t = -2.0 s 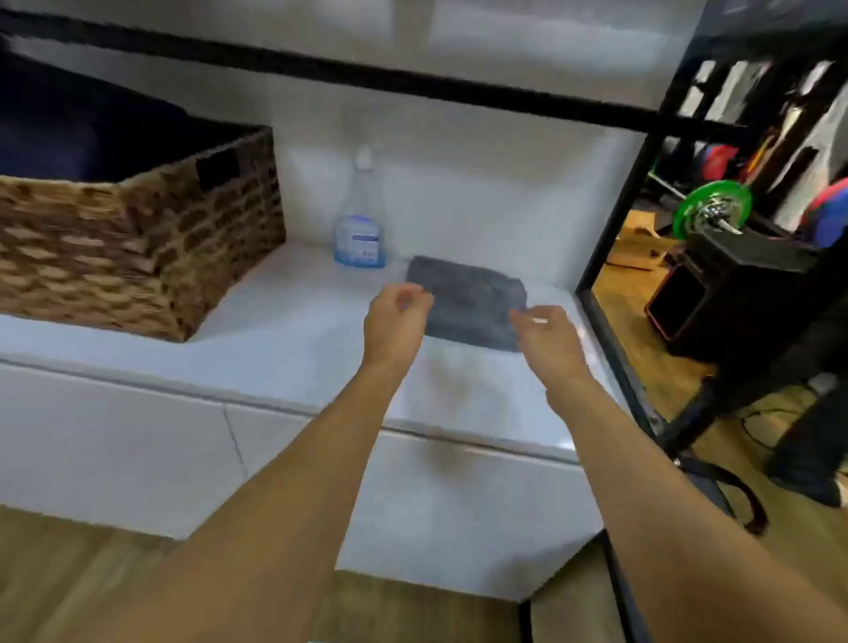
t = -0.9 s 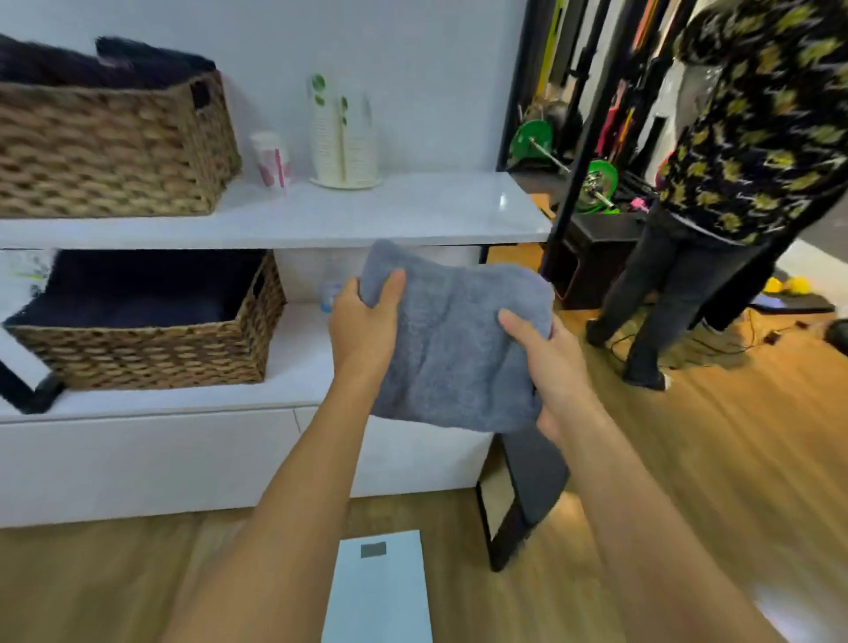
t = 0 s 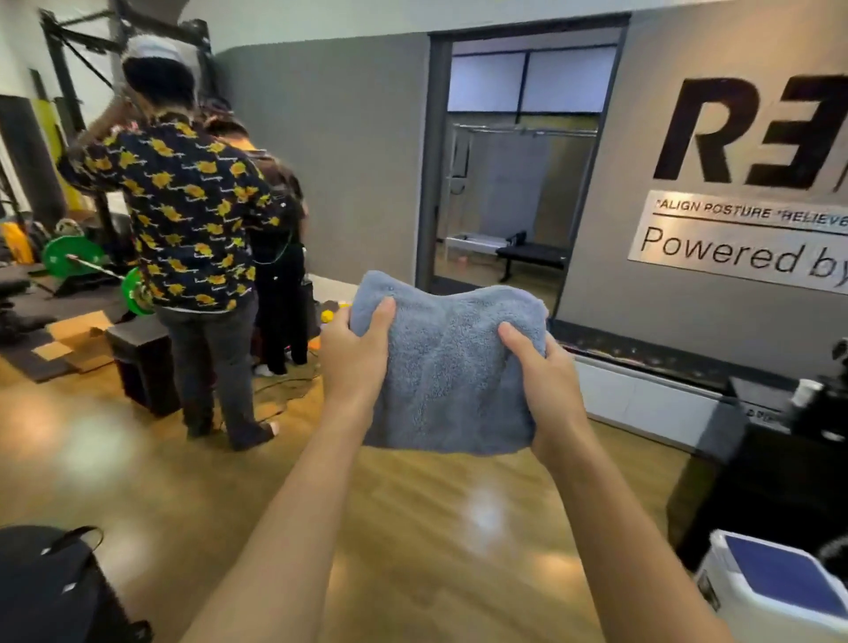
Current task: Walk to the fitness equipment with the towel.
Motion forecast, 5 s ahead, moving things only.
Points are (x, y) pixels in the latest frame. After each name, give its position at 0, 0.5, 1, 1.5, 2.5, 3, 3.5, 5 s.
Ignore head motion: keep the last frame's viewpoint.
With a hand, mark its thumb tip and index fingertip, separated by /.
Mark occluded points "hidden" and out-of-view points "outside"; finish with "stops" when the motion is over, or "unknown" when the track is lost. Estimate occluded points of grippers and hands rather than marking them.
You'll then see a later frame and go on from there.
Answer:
gray towel: (448, 369) (493, 260) (484, 224) (490, 213) (514, 204) (528, 203) (535, 202) (524, 234)
left hand: (388, 296)/(385, 321) (467, 226)/(466, 235) (469, 205)/(467, 212) (481, 200)/(480, 206) (509, 195)/(508, 199) (522, 195)/(521, 200) (529, 198)/(528, 200) (517, 241)/(517, 243)
right hand: (501, 323)/(497, 324) (523, 238)/(518, 242) (503, 211)/(501, 214) (504, 203)/(503, 205) (524, 199)/(523, 200) (533, 199)/(534, 201) (539, 197)/(540, 200) (526, 233)/(527, 232)

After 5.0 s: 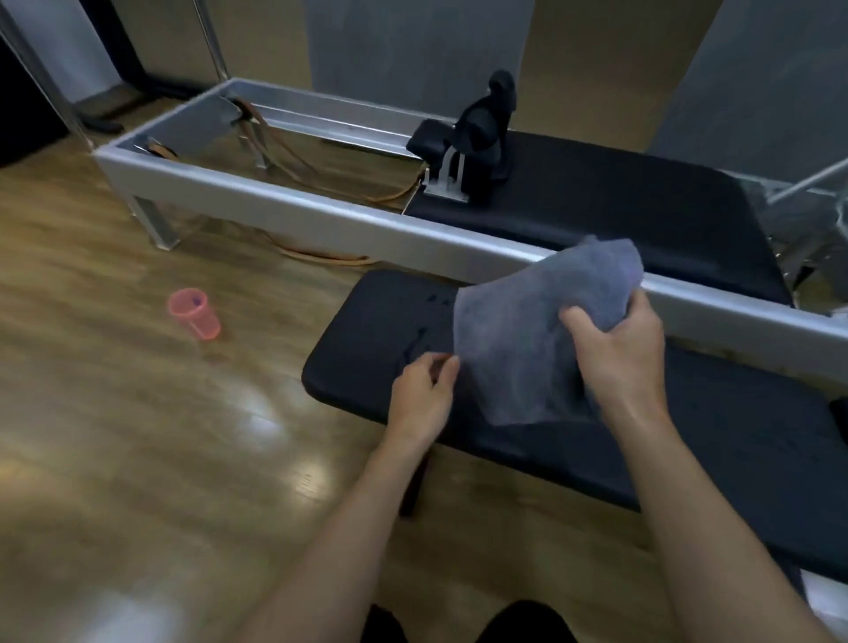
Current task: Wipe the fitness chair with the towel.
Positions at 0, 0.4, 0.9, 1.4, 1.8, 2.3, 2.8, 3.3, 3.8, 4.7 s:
gray towel: (541, 331) (429, 318) (432, 343) (433, 317) (423, 310) (398, 402) (421, 296) (396, 391) (408, 292) (521, 417)
left hand: (455, 356)/(457, 361) (339, 308)/(354, 313) (377, 309)/(376, 306) (346, 293)/(349, 312) (343, 300)/(346, 315) (341, 305)/(347, 321) (340, 301)/(346, 312) (338, 307)/(346, 320) (338, 310)/(349, 310) (451, 313)/(460, 311)
right hand: (566, 305)/(579, 289) (395, 365)/(411, 343) (386, 329)/(417, 297) (392, 298)/(409, 271) (392, 298)/(397, 289) (362, 381)/(380, 350) (389, 276)/(403, 272) (358, 374)/(375, 344) (371, 270)/(386, 261) (481, 397)/(498, 366)

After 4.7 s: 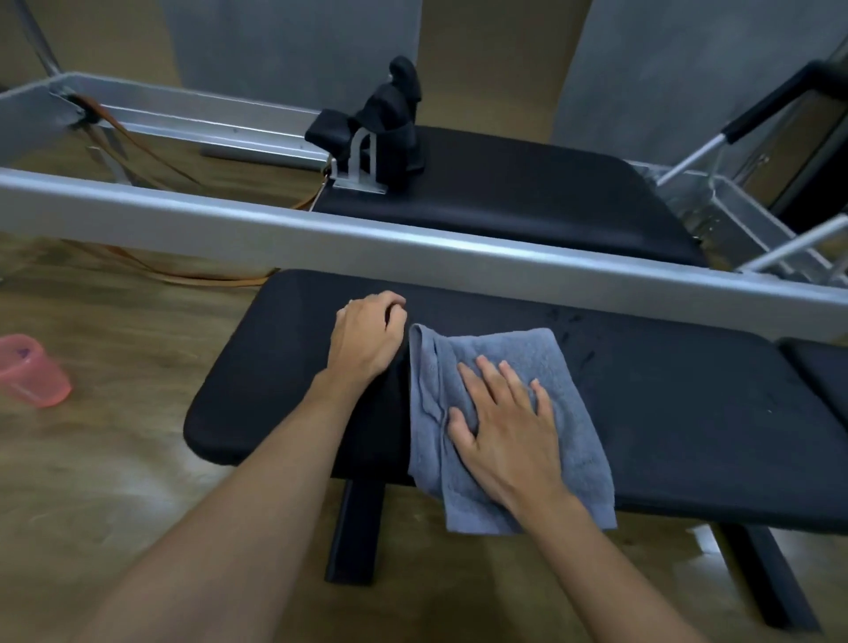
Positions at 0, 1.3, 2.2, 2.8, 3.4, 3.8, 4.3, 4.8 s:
gray towel: (506, 424) (510, 413) (581, 413) (584, 337) (684, 464) (680, 395) (688, 387) (771, 477)
left hand: (394, 307)/(404, 305) (433, 285)/(419, 305) (428, 303)/(418, 304) (488, 295)/(479, 303) (529, 320)/(519, 315) (577, 312)/(568, 314) (580, 329)/(563, 327) (616, 332)/(597, 321)
right hand: (453, 409)/(464, 366) (457, 390)/(476, 354) (539, 401)/(546, 370) (538, 298)/(549, 294) (638, 429)/(645, 421) (636, 348)/(643, 343) (647, 356)/(657, 354) (725, 438)/(721, 429)

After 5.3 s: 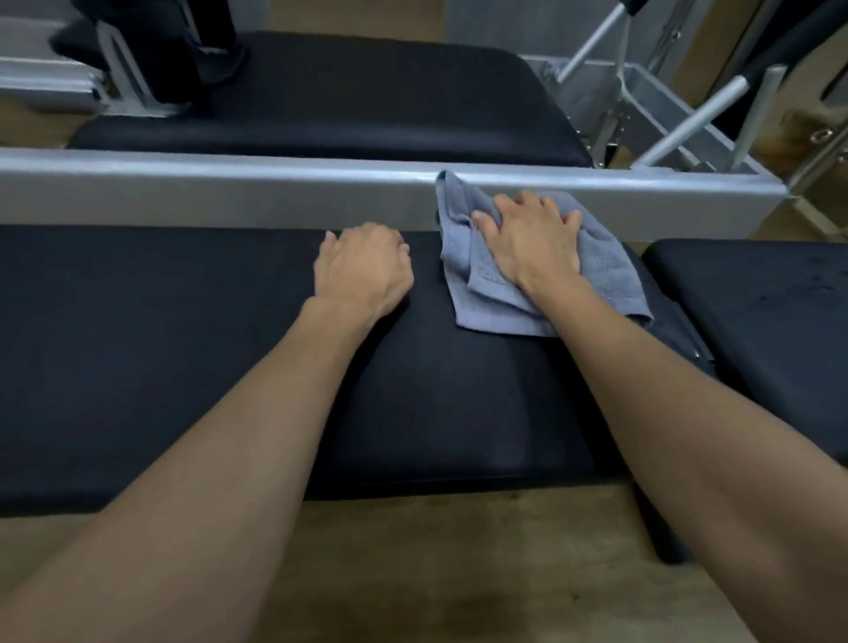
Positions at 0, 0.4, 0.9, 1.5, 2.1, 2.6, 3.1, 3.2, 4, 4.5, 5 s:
gray towel: (537, 259) (621, 384) (627, 298) (703, 407) (634, 267) (669, 322) (794, 354) (782, 321) outside (766, 264) outside
left hand: (394, 242)/(389, 246) (446, 262)/(438, 267) (486, 244)/(489, 242) (523, 232)/(510, 236) (519, 233)/(515, 232) (530, 233)/(512, 246) (666, 220)/(648, 222) (676, 210)/(663, 224) (700, 207)/(683, 238) (685, 219)/(657, 213) (730, 248)/(661, 241)
right hand: (484, 211)/(499, 222) (571, 349)/(574, 337) (583, 251)/(579, 243) (663, 374)/(656, 342) (599, 219)/(598, 231) (636, 279)/(624, 269) (771, 319)/(755, 289) (750, 286)/(734, 267) (814, 381)/(774, 355) (734, 233)/(721, 235) outside

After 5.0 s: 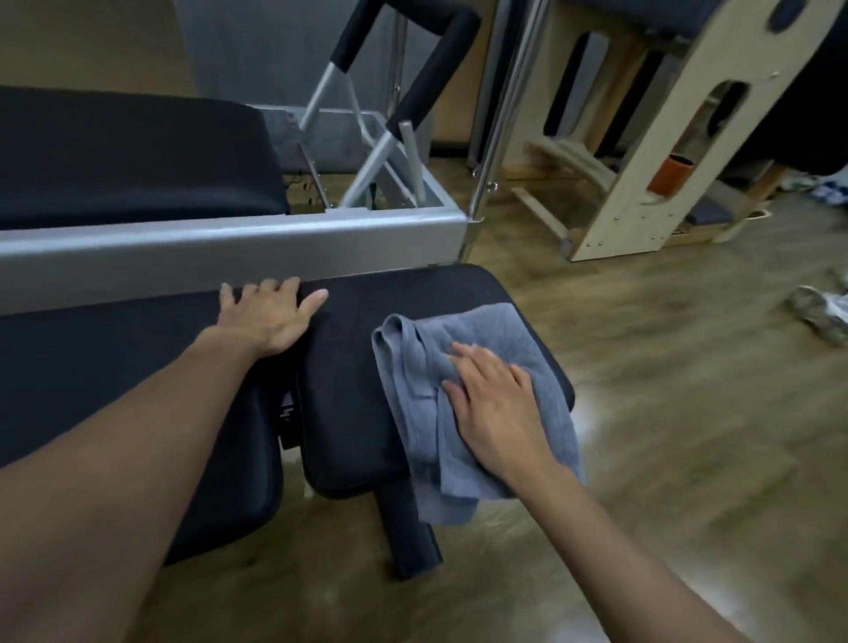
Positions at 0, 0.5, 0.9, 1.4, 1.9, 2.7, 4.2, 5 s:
gray towel: (474, 404) (458, 311) (477, 302) (461, 402) (370, 309) (397, 178) (373, 343) (432, 418)
left hand: (320, 290)/(292, 285) (361, 279)/(349, 296) (361, 282)/(352, 289) (352, 264)/(345, 290) (302, 253)/(275, 246) (343, 161)/(329, 121) (232, 294)/(235, 291) (232, 304)/(239, 292)
right hand: (450, 382)/(450, 358) (426, 282)/(426, 281) (456, 278)/(458, 291) (422, 384)/(415, 366) (304, 280)/(309, 266) (445, 191)/(455, 149) (304, 344)/(311, 303) (388, 427)/(382, 370)

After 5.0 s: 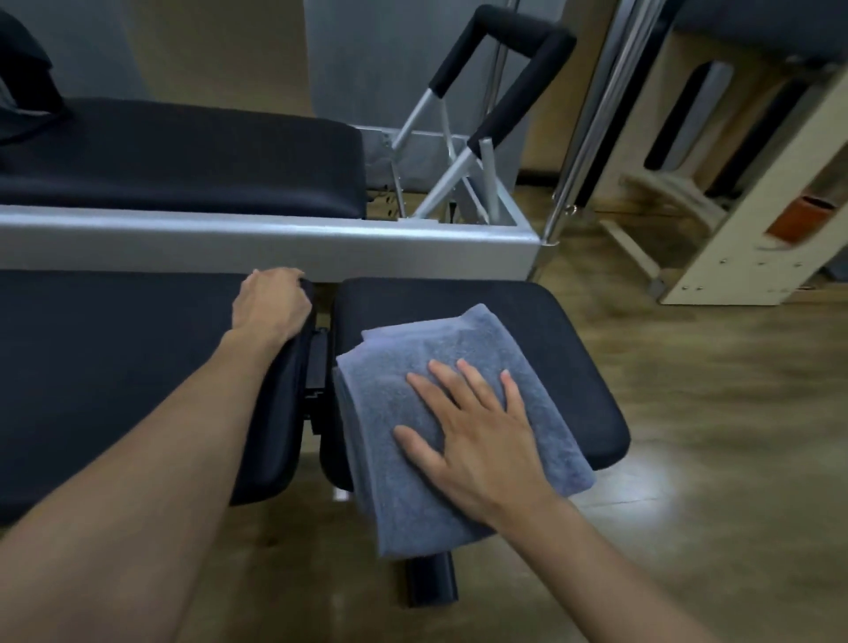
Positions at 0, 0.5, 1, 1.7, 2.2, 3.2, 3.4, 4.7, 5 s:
gray towel: (453, 427) (453, 308) (526, 398) (521, 309) (565, 390) (385, 308) (407, 330) (154, 402) (218, 349)
left hand: (290, 287)/(300, 279) (287, 289)/(298, 274) (326, 286)/(328, 277) (399, 311)/(402, 298) (399, 313)/(399, 295) (317, 279)/(309, 264) (330, 296)/(322, 279) (43, 290)/(71, 279) (27, 279)/(58, 279)
right hand: (403, 426)/(412, 369) (406, 283)/(420, 267) (479, 389)/(489, 352) (474, 274)/(484, 268) (523, 366)/(535, 340) (332, 278)/(347, 267) (345, 315)/(361, 286) (50, 384)/(135, 333) (145, 317)/(200, 286)

